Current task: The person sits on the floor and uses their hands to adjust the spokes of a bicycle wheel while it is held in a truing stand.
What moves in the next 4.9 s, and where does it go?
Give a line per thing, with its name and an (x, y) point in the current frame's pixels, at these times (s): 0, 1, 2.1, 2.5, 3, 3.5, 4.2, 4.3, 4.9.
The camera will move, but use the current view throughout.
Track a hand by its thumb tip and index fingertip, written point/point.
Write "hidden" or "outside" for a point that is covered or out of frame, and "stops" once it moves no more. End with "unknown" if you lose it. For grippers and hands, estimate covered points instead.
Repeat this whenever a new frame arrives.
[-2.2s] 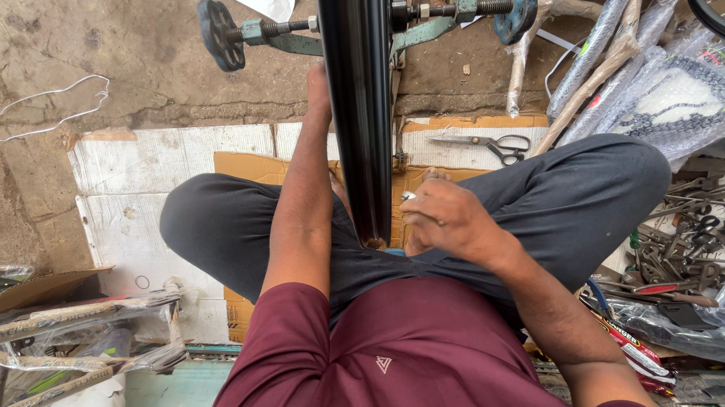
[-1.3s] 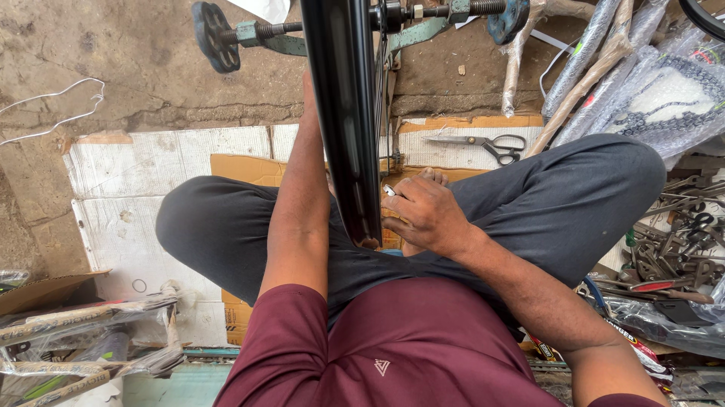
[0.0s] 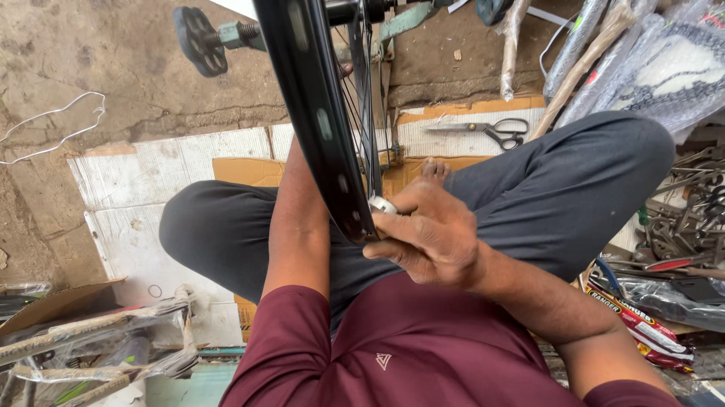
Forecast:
black spoked bicycle wheel: (328, 90) (344, 131) (338, 68) outside outside outside outside outside outside
small silver spoke wrench: (382, 206) (379, 162) hidden hidden hidden hidden outside outside hidden
left hand: (329, 68)/(335, 63) (353, 172)/(364, 172) (408, 184)/(340, 152) (362, 113)/outside (428, 101)/outside (397, 65)/outside (412, 65)/outside (372, 41)/outside (313, 13)/outside
right hand: (368, 255)/(379, 222) (379, 162)/(372, 157) (367, 168)/(363, 146) (315, 71)/(327, 31) (345, 27)/outside outside (337, 23)/outside (336, 21)/outside (350, 36)/outside

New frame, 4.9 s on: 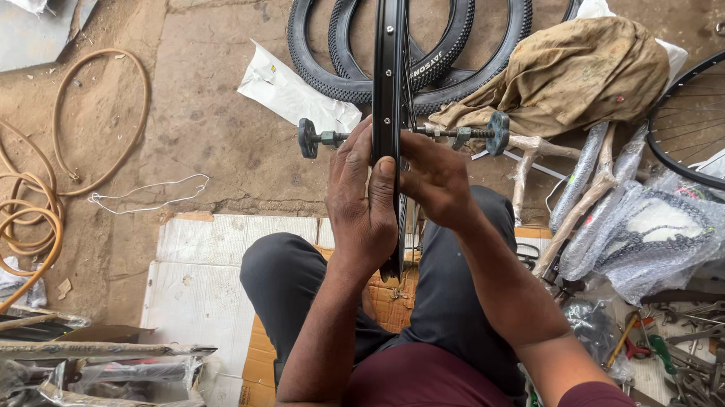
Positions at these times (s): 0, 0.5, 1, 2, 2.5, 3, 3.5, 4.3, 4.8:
black spoked bicycle wheel: (390, 124) (391, 129) (386, 136) (406, 152) (371, 176) (392, 143) (394, 132) (399, 125) (396, 124)
left hand: (385, 162)/(377, 125) (381, 164)/(379, 128) (373, 179)/(365, 146) (398, 237)/(393, 220) (365, 210)/(373, 191) (384, 174)/(376, 143) (392, 184)/(375, 144) (392, 185)/(377, 148) (395, 186)/(381, 151)
right hand: (400, 174)/(388, 136) (395, 182)/(405, 173) (364, 186)/(368, 174) (408, 141)/(416, 141) (388, 138)/(391, 130) (406, 161)/(400, 140) (384, 156)/(403, 139) (384, 168)/(394, 162) (390, 163)/(417, 166)

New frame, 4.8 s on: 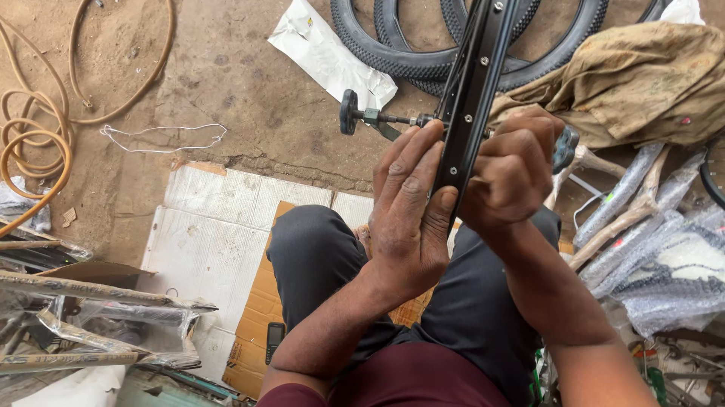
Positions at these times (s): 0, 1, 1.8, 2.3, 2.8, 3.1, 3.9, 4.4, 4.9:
left hand: (451, 185)/(444, 142) (437, 179)/(440, 149) (453, 196)/(444, 159) (455, 182)/(449, 140) (462, 174)/(456, 130) stops
right hand: (447, 156)/(475, 164) (467, 173)/(468, 131) (490, 101)/(490, 96) (464, 185)/(462, 164) (482, 184)/(465, 173) (476, 197)/(448, 183) (479, 186)/(455, 166) (446, 175)/(464, 166) (471, 198)/(454, 154)

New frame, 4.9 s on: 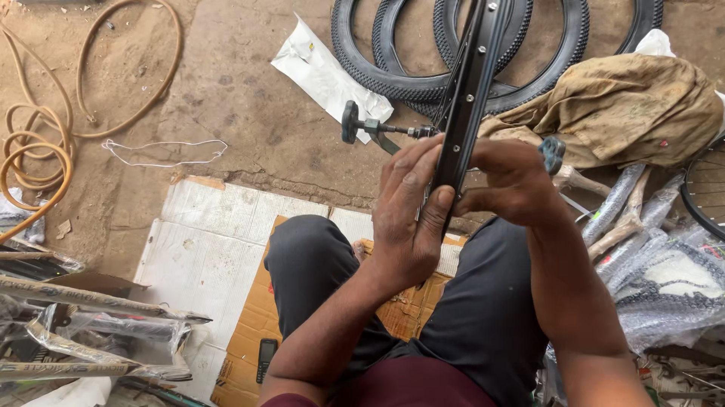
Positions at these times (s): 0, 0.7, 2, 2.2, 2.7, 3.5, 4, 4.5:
black spoked bicycle wheel: (461, 124) (459, 123) (439, 194) (431, 193) (435, 192) (444, 199) stops
small silver spoke wrench: hidden hidden hidden (513, 179) (470, 210) hidden hidden hidden
left hand: (447, 185)/(445, 143) (445, 190)/(441, 151) (435, 194)/(434, 178) (385, 236)/(403, 245) (383, 247)/(382, 246) (393, 269)/(399, 260) (397, 279)/(403, 262) (398, 280)/(404, 265)
right hand: (461, 210)/(445, 170) (441, 208)/(434, 176) (529, 158)/(519, 151) (530, 175)/(520, 179) (463, 210)/(463, 204) (454, 191)/(453, 197) (452, 191)/(451, 202) (450, 192)/(450, 203)

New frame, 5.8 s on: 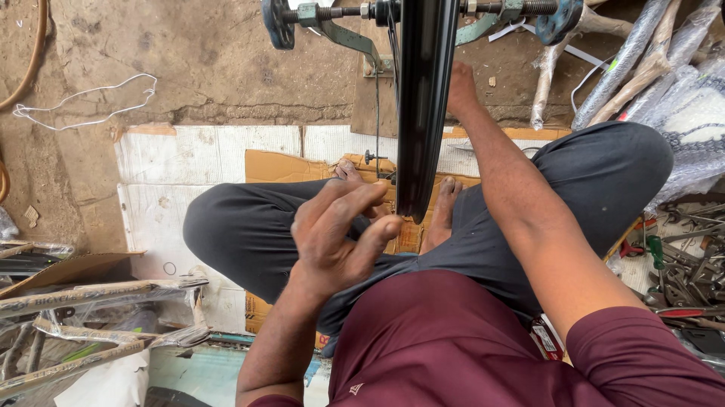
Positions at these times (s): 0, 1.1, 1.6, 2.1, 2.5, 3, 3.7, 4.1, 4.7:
black spoked bicycle wheel: (424, 85) (397, 117) (368, 135) (368, 138) (372, 142) (375, 137) (378, 139) (372, 139) (378, 143)
small silver spoke wrench: hidden (441, 104) (406, 163) (411, 165) (402, 172) (413, 162) (408, 167) stops
left hand: (399, 220)/(384, 190) (387, 163)/(383, 158) (408, 152)/(393, 118) (396, 154)/(388, 128) (398, 209)/(389, 185) (400, 211)/(396, 175) (391, 194)/(381, 168) (399, 205)/(396, 164) (389, 211)/(381, 165)
right hand: (432, 73)/(435, 82) (443, 102)/(443, 92) (408, 164)/(406, 151) (419, 165)/(414, 151) (406, 175)/(402, 168) (419, 159)/(411, 149) (410, 167)/(399, 159) (415, 158)/(409, 151) (415, 170)/(406, 162)

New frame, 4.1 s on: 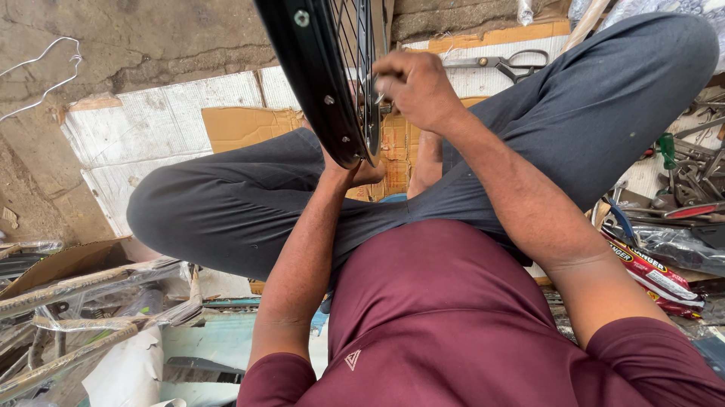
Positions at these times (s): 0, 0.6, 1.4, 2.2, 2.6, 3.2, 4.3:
left hand: (375, 143)/(362, 94) (367, 150)/(349, 100) (375, 150)/(363, 97) (369, 132)/(348, 91) (370, 146)/(347, 88) (370, 157)/(351, 87) (363, 127)/(372, 112)
right hand: (382, 82)/(374, 75) (383, 98)/(372, 90) (371, 93)/(365, 85) (373, 92)/(365, 87) (372, 93)/(361, 84) (372, 101)/(364, 98) (366, 77)/(360, 52)

